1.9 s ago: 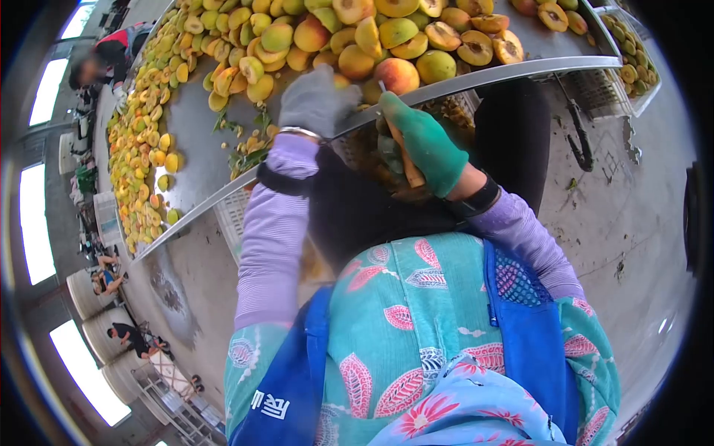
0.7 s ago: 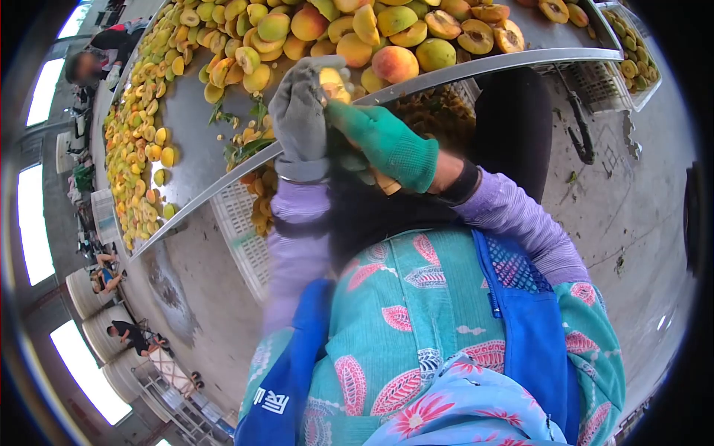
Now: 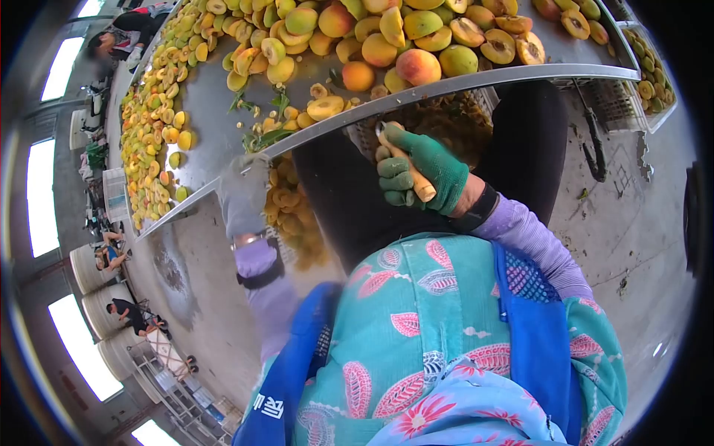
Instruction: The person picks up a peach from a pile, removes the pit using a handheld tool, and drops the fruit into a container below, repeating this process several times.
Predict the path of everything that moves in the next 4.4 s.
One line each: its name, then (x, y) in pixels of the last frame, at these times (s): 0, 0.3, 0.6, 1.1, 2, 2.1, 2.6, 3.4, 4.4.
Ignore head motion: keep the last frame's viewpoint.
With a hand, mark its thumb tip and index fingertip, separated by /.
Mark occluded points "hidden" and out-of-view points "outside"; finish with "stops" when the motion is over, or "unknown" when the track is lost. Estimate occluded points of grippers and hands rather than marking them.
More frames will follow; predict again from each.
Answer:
wooden-handled pitting tool: (404, 163) (395, 142) (372, 121) (368, 122) (375, 156) (373, 153) (413, 144) (402, 120) (374, 142)
yellow peach half: (325, 107) (331, 96) (336, 86) (340, 88) (357, 100) (357, 99) (241, 185) hidden hidden
orange peach half: (357, 76) (357, 76) (357, 76) (357, 76) (357, 76) (357, 76) (357, 76) (343, 73) (353, 86)
left hand: (259, 147)/(261, 152) (338, 92)/(328, 82) (327, 86)/(329, 72) (302, 69)/(340, 61) (341, 71)/(363, 81) (343, 67)/(369, 82) (228, 168)/(232, 166) (349, 86)/(343, 66) (346, 58)/(368, 75)
right hand: (378, 125)/(381, 152) (372, 102)/(370, 131) (341, 103)/(351, 111) (345, 121)/(357, 110) (344, 109)/(345, 147) (346, 107)/(342, 146) (393, 105)/(388, 141) (381, 92)/(382, 112) (356, 97)/(349, 137)

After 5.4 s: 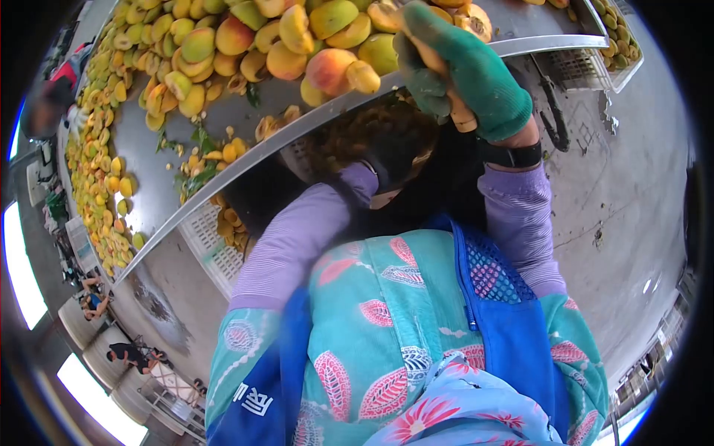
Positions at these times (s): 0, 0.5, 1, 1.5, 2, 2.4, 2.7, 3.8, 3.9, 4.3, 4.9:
wooden-handled pitting tool: (435, 65) (443, 31) (370, 83) (400, 102) (273, 186) (284, 190) (287, 190) (303, 203) (296, 254) (295, 273) (308, 192)
large yellow peach half: hidden hidden (164, 79) (214, 11) (220, 172) (239, 167) (253, 166) (270, 183) (265, 170) (249, 189) hidden
left hand: (418, 156)/(423, 132) (393, 125)/(391, 117) (353, 147)/(339, 101) (240, 12)/outside (199, 164)/(208, 137) (211, 149)/(223, 129) (213, 138)/(231, 127) (241, 129)/(263, 117) (221, 120)/(253, 106) (199, 178)/(239, 151) (192, 79)/(170, 69)
right hand: (408, 17)/(406, 67) outside/(418, 27) (331, 76)/(347, 65) (374, 80)/(380, 79) (238, 186)/(266, 173) (253, 188)/(264, 187) (259, 189)/(268, 185) (270, 166)/(272, 194) (257, 202)/(274, 254) (259, 235)/(272, 278) (271, 163)/(286, 184)

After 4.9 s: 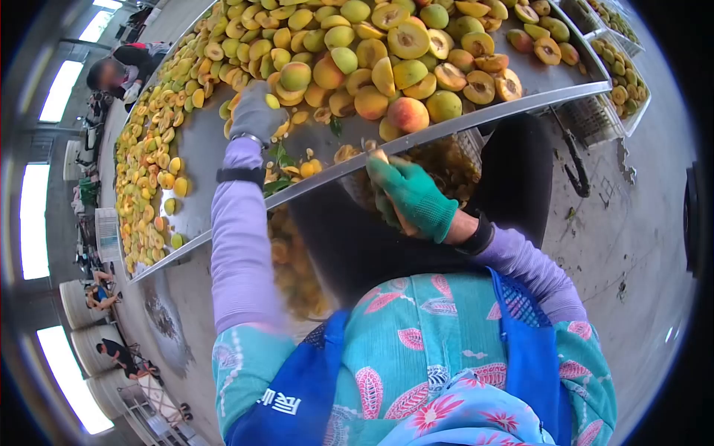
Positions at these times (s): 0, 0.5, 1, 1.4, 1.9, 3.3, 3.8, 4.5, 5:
wooden-handled pitting tool: (392, 192) (377, 175) (372, 183) (372, 189) (382, 219) (400, 218) (388, 182) (370, 201) (372, 198)
yellow peach half: (271, 101) (324, 163) (351, 160) (355, 166) (360, 160) (254, 242) hidden hidden hidden
pale yellow peach half: hidden hidden hidden hidden (326, 154) (326, 154) (333, 162) (364, 192) (371, 191)
left hand: (284, 100)/(266, 86) (297, 141)/(324, 136) (318, 144)/(339, 136) (324, 149)/(345, 139) (344, 140)/(351, 133) (251, 218)/(254, 211) (329, 146)/(323, 134) (317, 156)/(344, 147) (340, 155)/(354, 147)
right hand: (369, 161)/(373, 185) (354, 166)/(368, 163) (359, 178)/(369, 191) (359, 182)/(365, 193) (365, 175)/(351, 207) (384, 182)/(386, 212) (372, 163)/(371, 179) (355, 190)/(356, 198) (358, 185)/(353, 201)

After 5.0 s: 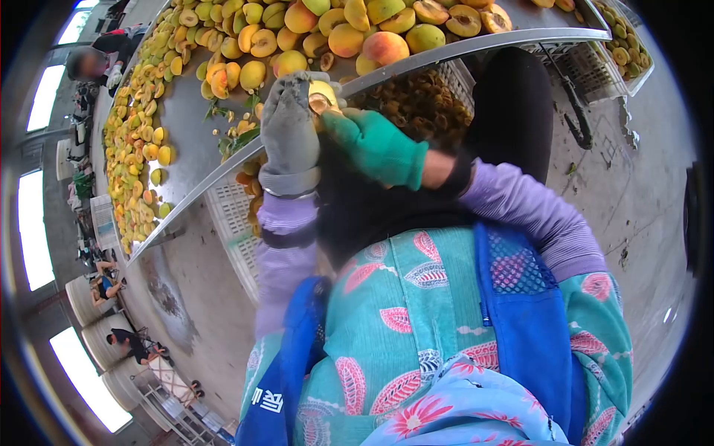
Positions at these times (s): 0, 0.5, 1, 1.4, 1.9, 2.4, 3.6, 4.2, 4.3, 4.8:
wooden-handled pitting tool: (344, 129) (353, 140) (360, 136) (350, 148) (368, 139) (338, 100) (359, 136) (370, 123) (361, 117) (329, 104)
pale yellow peach half: (321, 98) (328, 90) (343, 100) (324, 96) hidden hidden hidden hidden hidden hidden
yellow-green peach half: (289, 65) (289, 65) (289, 65) (289, 65) (289, 65) (302, 73) (331, 74) hidden hidden hidden
yellow peach half with a dark spot: (253, 75) (253, 75) (253, 75) (253, 75) (253, 75) (253, 75) (253, 75) (260, 75) (253, 85) (300, 79)
left hand: (304, 84)/(321, 77) (289, 75)/(305, 65) (311, 72)/(330, 75) (313, 56)/(336, 62) (236, 106)/(232, 110) (268, 62)/(293, 47) (301, 49)/(341, 55) (269, 71)/(253, 61) (265, 72)/(256, 62) (284, 63)/(298, 57)
right hand: (325, 113)/(325, 136) (323, 99)/(325, 143) (332, 118)/(330, 123) (323, 102)/(323, 138) (350, 97)/(349, 125) (313, 86)/(325, 99) (337, 88)/(337, 124) (352, 73)/(346, 113) (334, 68)/(331, 104) (307, 94)/(318, 103)

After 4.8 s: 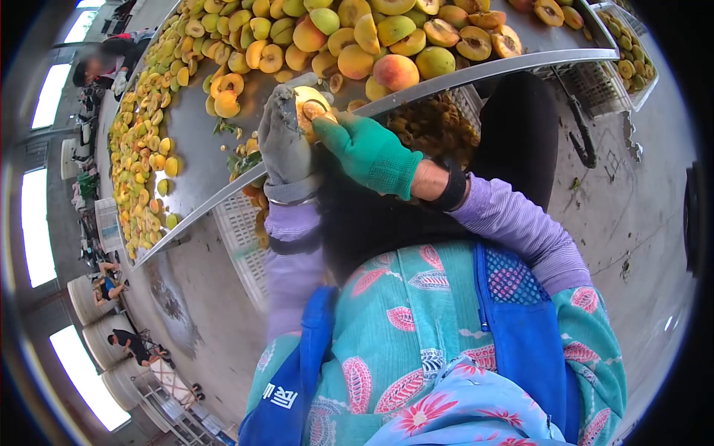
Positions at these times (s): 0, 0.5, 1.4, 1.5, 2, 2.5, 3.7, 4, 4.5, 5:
wooden-handled pitting tool: (340, 134) (363, 169) (318, 118) (306, 123) (321, 133) (342, 141) (407, 173) (378, 153) (314, 135) (348, 172)
yellow peach half with a dark spot: (311, 110) (337, 109) hidden hidden hidden hidden hidden hidden hidden hidden
yellow-orange peach half: (226, 104) (226, 104) (241, 101) (262, 107) (289, 100) (312, 96) (250, 210) hidden hidden hidden
orange peach half: (231, 85) (231, 85) (231, 85) (231, 85) (231, 85) (231, 85) (231, 85) (235, 83) (283, 122) (324, 118)
left hand: (295, 92)/(309, 83) (304, 82)/(346, 85) (232, 101)/(249, 86) (234, 99)/(265, 83) (255, 87)/(281, 78) (283, 81)/(304, 74) (230, 172)/(237, 168) (237, 84)/(229, 71) (269, 112)/(275, 94) (292, 96)/(316, 90)
right hand: (319, 125)/(329, 131) (341, 122)/(340, 159) (292, 113)/(308, 118) (288, 122)/(303, 121) (301, 124)/(311, 124) (315, 108)/(321, 150) (388, 128)/(385, 163) (364, 109)/(360, 144) (293, 132)/(308, 130) (318, 141)/(320, 159)

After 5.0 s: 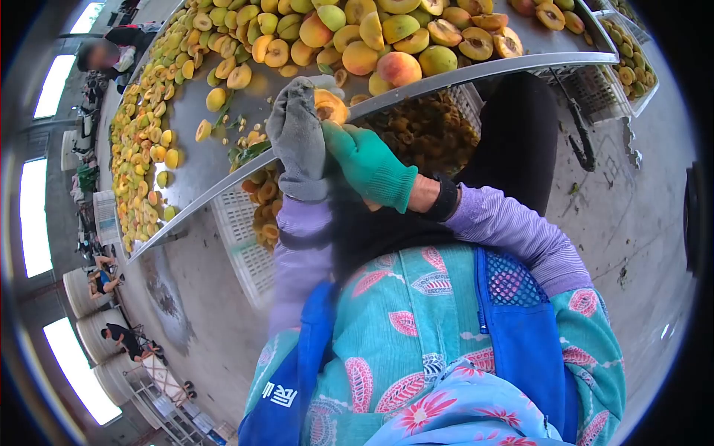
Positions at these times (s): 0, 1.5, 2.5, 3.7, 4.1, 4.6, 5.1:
wooden-handled pitting tool: (349, 162) (333, 127) (351, 170) (354, 124) (354, 134) (363, 152) (369, 149)
golden peach half: (203, 130) (300, 94) (312, 122) hidden hidden hidden hidden
yellow peach half: hidden hidden hidden (331, 92) (335, 99) (363, 79) (348, 92)
left hand: (298, 84)/(321, 80) (264, 89)/(301, 66) (297, 96)/(313, 89) (291, 72)/(330, 65) (302, 74)/(333, 70) (367, 63)/(372, 55) (354, 75)/(361, 90)
right hand: (321, 129)/(321, 149) (311, 119)/(327, 131) (326, 127)/(331, 172) (336, 119)/(359, 121) (331, 121)/(343, 121) (346, 91)/(332, 126) (343, 99)/(346, 139)

